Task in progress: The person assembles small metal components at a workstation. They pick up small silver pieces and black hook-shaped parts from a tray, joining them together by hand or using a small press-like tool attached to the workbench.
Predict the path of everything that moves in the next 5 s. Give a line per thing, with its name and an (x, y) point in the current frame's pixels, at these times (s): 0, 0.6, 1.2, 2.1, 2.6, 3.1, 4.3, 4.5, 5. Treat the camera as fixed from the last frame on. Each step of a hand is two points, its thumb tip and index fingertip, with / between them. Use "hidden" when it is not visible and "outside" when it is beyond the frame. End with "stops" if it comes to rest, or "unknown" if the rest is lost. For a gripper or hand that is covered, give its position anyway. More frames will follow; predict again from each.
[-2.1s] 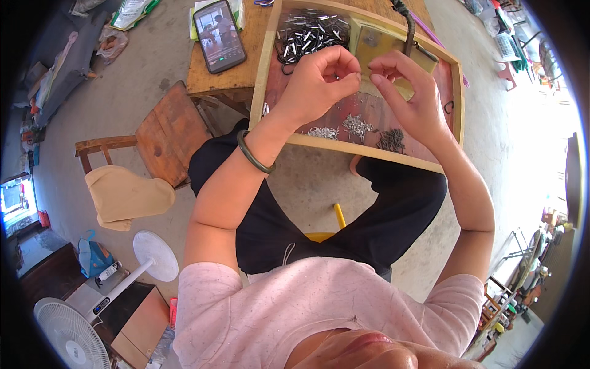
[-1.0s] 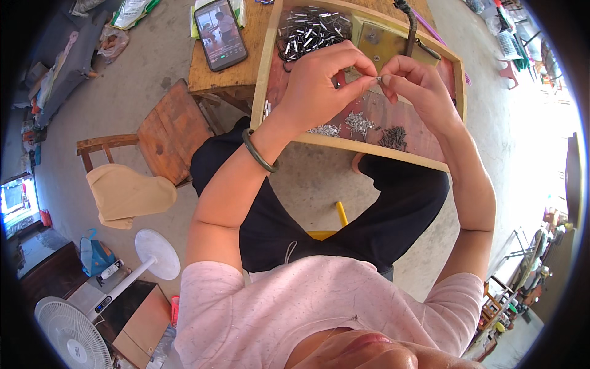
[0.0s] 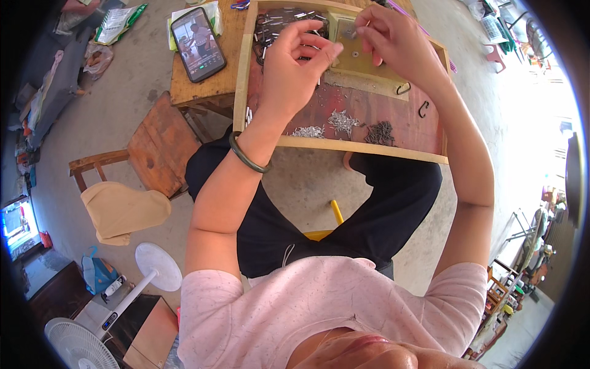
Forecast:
black hook-shaped carabiner body: (403, 89) (403, 89) (403, 89) (403, 90) (367, 38) (358, 21) stops
small silver gate tube: (355, 32) (349, 28) (351, 29) (347, 25) stops
left hand: (341, 47)/(327, 31) (320, 31)/(316, 26) (323, 31)/(320, 30) (353, 42)/(347, 42) (357, 44)/(353, 45) (348, 32)/(330, 31) (349, 31)/(332, 33) (350, 31)/(332, 33) (350, 32)/(330, 39)
right hand: (368, 30)/(361, 27) (364, 18)/(356, 24) (360, 22)/(356, 24) (409, 98)/(406, 91) (369, 46)/(366, 25) (358, 35)/(362, 7) (354, 40)/(358, 7) (353, 39)/(359, 8) (353, 39)/(362, 12)

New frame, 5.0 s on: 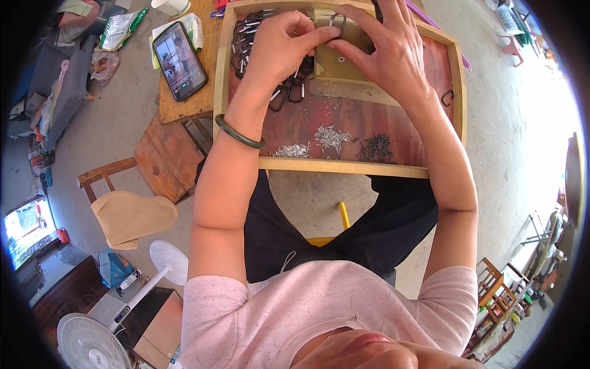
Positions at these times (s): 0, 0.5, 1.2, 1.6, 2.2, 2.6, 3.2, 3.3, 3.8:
left hand: (335, 32)/(314, 41) (334, 36)/(308, 57) (337, 37)/(309, 58) (335, 39)/(307, 61) (335, 39)/(305, 64) (326, 30)/outside (330, 36)/(292, 6) (326, 35)/(290, 6) (323, 34)/(291, 8)
right hand: (337, 41)/(344, 7) (346, 35)/(347, 11) (344, 20)/(343, 5) (345, 21)/(344, 7) (343, 25)/outside (344, 22)/(317, 0) (341, 20)/outside (340, 20)/outside (345, 27)/(349, 9)

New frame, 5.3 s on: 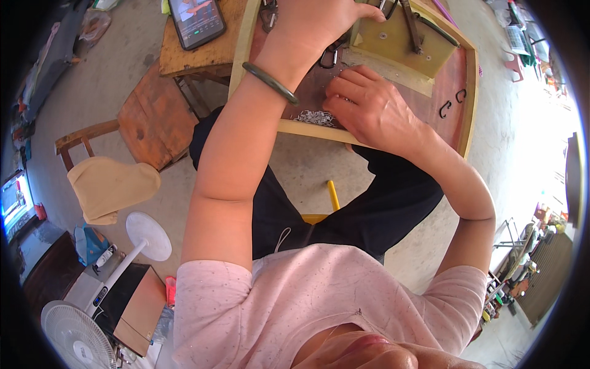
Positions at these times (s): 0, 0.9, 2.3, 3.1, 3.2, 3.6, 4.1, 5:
right hand: (341, 114)/(339, 107) (342, 101)/(343, 93) (397, 2)/outside (392, 4)/outside (394, 0)/outside (390, 2)/outside (385, 2)/outside (402, 14)/(400, 6)

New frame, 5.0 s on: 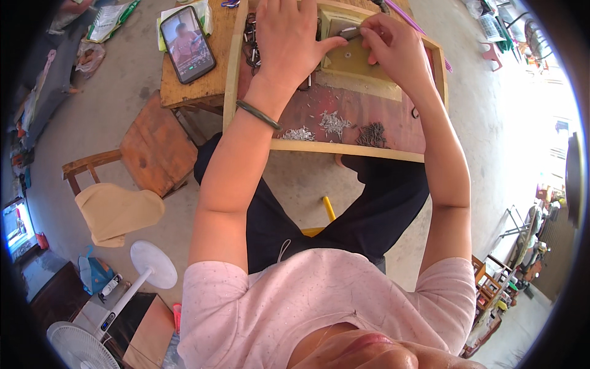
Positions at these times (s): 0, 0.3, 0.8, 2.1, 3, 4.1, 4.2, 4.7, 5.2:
small silver gate tube: hidden hidden hidden (361, 91) (348, 75) (356, 86) (360, 86) (364, 84) (359, 79)
left hand: (336, 37)/outside outside (225, 1)/(228, 8) (353, 92)/(350, 82) (342, 79)/(346, 69) (352, 90)/(352, 84) (356, 91)/(357, 84) (356, 89)/(360, 83) (355, 83)/(356, 78)
right hand: (363, 31)/(361, 24) (329, 22)/(324, 20) (258, 121)/(253, 117) (365, 85)/(361, 78) (364, 129)/(362, 123) (375, 102)/(371, 94) (377, 89)/(373, 82) (373, 83)/(367, 78) (366, 81)/(361, 72)

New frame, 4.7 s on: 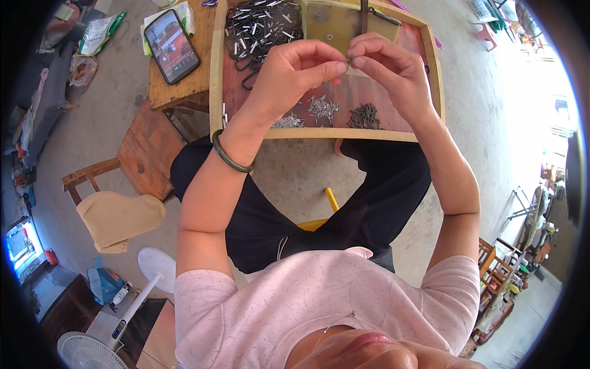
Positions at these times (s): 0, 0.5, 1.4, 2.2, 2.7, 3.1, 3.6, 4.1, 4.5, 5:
small silver gate tube: (348, 63) (341, 58) hidden (298, 66) (298, 66) (298, 67) (299, 55) (300, 55) (301, 56) (310, 55)
left hand: (340, 69)/(344, 63) (337, 62)/(339, 58) (293, 46)/(290, 43) (301, 72)/(301, 64) (304, 73)/(302, 64) (310, 71)/(299, 61) (303, 56)/(301, 49) (304, 58)/(301, 51) (305, 57)/(303, 51) (310, 60)/(312, 53)
right hand: (356, 61)/(350, 57) (350, 60)/(343, 51) (307, 107)/(307, 101) (327, 66)/(325, 56) (328, 66)/(326, 57) (322, 72)/(317, 56) (324, 50)/(320, 51) (325, 50)/(320, 48) (323, 50)/(322, 47) (328, 54)/(321, 60)

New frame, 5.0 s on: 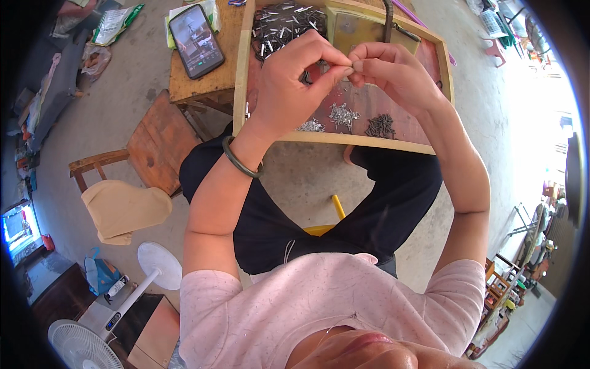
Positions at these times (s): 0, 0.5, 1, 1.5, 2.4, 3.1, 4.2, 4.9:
black hook-shaped carabiner body: (422, 101) (422, 101) (422, 101) (422, 101) (423, 102) (410, 79) (366, 39) (417, 103)
small silver gate tube: (338, 63) (346, 62) (349, 58) (355, 19) (349, 19) stops
left hand: (338, 68)/(341, 62) (334, 66)/(338, 58) (350, 66)/(342, 58) (327, 31)/(315, 20) (316, 22)/(315, 21) (360, 52)/(355, 46) (351, 33)/(348, 37) (343, 16)/(339, 25)
right hand: (355, 63)/(347, 68) (355, 61)/(350, 62) (358, 58)/(354, 46) (368, 17)/(362, 20) (426, 95)/(428, 97) (412, 90)/(411, 90) (369, 53)/(376, 20) (440, 91)/(441, 94)

